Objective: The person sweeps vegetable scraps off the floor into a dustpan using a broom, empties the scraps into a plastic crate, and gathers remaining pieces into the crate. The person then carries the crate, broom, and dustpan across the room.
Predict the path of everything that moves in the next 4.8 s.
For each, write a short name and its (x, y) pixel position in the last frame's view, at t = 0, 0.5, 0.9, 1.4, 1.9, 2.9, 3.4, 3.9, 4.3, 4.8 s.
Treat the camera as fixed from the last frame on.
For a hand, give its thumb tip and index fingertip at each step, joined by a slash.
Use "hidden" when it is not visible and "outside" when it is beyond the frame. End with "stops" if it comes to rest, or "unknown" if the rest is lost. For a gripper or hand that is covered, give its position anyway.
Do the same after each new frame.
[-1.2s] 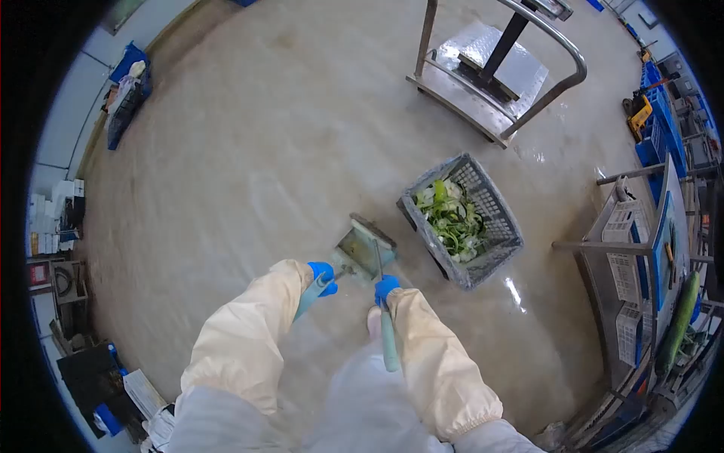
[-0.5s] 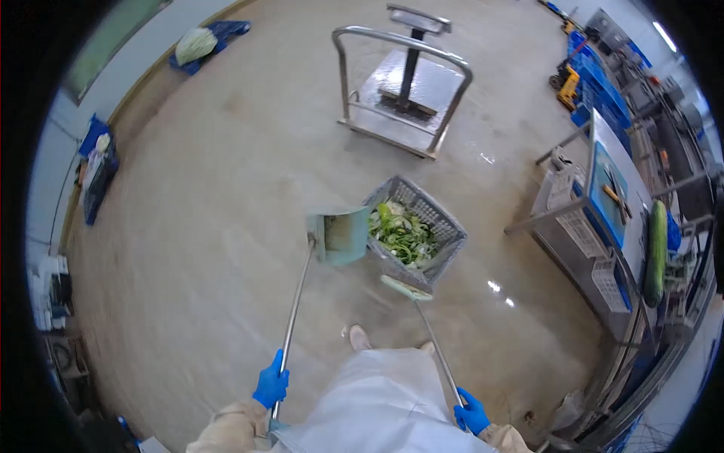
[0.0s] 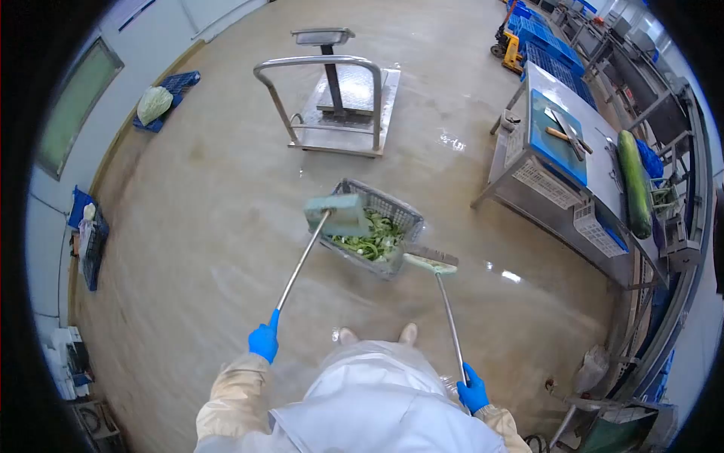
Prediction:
teal long-handled dustpan: (335, 216) (474, 212) (570, 301) (497, 357) (495, 344) (361, 310) (269, 255) (221, 235) (209, 268) (208, 281)
broom with pale green grip: (448, 311) (536, 307) (559, 279) (567, 314) (560, 315) (290, 333) (220, 302) (159, 293) (183, 306) (170, 317)
gray plastic crate of vegetable scraps: (371, 230) (371, 230) (371, 230) (371, 230) (371, 230) (371, 230) (371, 230) (371, 230) (363, 225) (388, 230)
left hand: (269, 337)/(274, 313) (397, 330)/(402, 327) (505, 278)/(511, 279) (523, 331)/(523, 323) (513, 321)/(514, 309) (317, 341)/(313, 329) (240, 294)/(237, 286) (181, 282)/(179, 279) (163, 317)/(163, 318) (166, 318)/(164, 319)
right hand: (460, 385)/(465, 366) (550, 324)/(541, 328) (557, 304)/(555, 298) (556, 332)/(559, 325) (547, 326)/(549, 315) (289, 321)/(289, 329) (206, 277)/(211, 290) (278, 217)/(286, 221) (326, 226)/(336, 229) (358, 242)/(360, 242)

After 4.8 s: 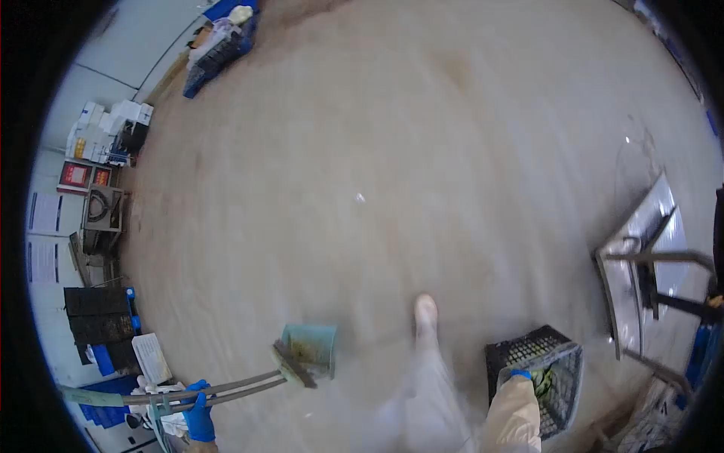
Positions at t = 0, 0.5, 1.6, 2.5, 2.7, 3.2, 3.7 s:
teal long-handled dustpan: (309, 350) (300, 385) outside (214, 364) (227, 403) (218, 448) hidden
broom with pale green grip: (209, 391) (213, 440) outside (83, 299) (69, 316) (53, 296) hidden
gray plastic crate of vegetable scraps: (536, 379) (538, 369) (537, 427) outside outside outside hidden
left hand: (202, 396)/(196, 387) (214, 442)/(205, 433) outside (94, 318)/(98, 298) (74, 332)/(79, 312) (65, 327)/(68, 300) unknown
right hand: (508, 367)/(508, 365) (513, 356)/(513, 355) (492, 417)/(497, 414) (423, 450)/(436, 446) outside outside unknown

